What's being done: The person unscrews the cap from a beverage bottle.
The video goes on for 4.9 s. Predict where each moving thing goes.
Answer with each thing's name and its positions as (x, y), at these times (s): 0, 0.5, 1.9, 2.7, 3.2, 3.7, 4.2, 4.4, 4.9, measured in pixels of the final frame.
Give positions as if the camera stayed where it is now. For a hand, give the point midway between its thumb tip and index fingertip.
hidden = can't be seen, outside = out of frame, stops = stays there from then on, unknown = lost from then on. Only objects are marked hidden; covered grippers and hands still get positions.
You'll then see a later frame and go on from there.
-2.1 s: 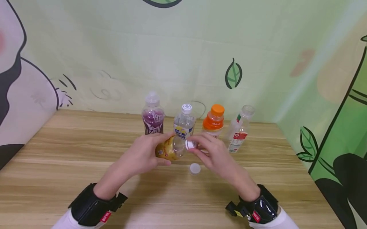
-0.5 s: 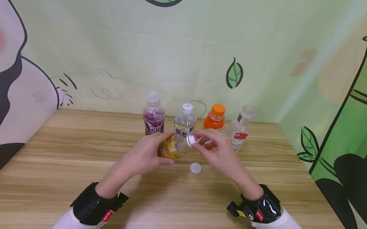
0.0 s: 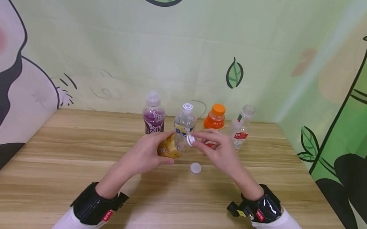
yellow and red labeled tea bottle: (165, 148) (165, 148) (164, 147) (164, 147) (164, 147) (164, 147) (163, 147) (160, 146) (150, 147)
small white tea bottle cap: (192, 140) (192, 140) (191, 139) (192, 140) (192, 140) (193, 139) (197, 136) (198, 137) (199, 145)
left hand: (174, 144) (173, 144) (173, 143) (173, 144) (173, 144) (173, 144) (172, 143) (169, 142) (159, 142)

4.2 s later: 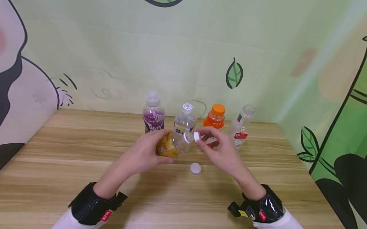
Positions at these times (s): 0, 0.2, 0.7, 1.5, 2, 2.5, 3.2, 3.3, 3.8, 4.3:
yellow and red labeled tea bottle: (163, 147) (160, 146) (150, 147) (123, 139) (121, 126) stops
small white tea bottle cap: (197, 136) (197, 137) (199, 145) (205, 162) (207, 167) stops
left hand: (172, 143) (169, 143) (158, 142) (133, 130) (125, 120) (122, 118) (117, 115) (117, 113) (129, 107) (147, 113)
right hand: (193, 136) (194, 136) (194, 143) (202, 157) (203, 162) (204, 164) (203, 163) (203, 163) (200, 159) (199, 157)

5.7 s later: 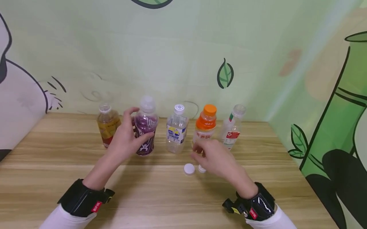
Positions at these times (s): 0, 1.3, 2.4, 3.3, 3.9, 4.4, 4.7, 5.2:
purple labeled drink bottle: (146, 130) (164, 142) stops
translucent sports bottle cap: (147, 103) (187, 133) (195, 136) stops
left hand: (146, 121) (168, 139) (164, 142) stops
right hand: (189, 152) (182, 130) (186, 133) (185, 135) (185, 134) (184, 135) (184, 135) (186, 133)

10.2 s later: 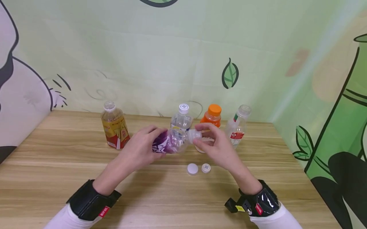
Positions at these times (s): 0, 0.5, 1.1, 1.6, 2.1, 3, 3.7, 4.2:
purple labeled drink bottle: (166, 142) (166, 142) (166, 142) (166, 141) (159, 139) (150, 128) (146, 124) (146, 124)
translucent sports bottle cap: (194, 135) (194, 135) (194, 136) (195, 133) (199, 135) (211, 161) hidden hidden
left hand: (166, 141) (165, 141) (165, 141) (165, 140) (161, 137) (151, 126) (143, 119) (142, 118)
right hand: (191, 134) (190, 135) (190, 134) (192, 133) (194, 134) (206, 157) (208, 161) (202, 161)

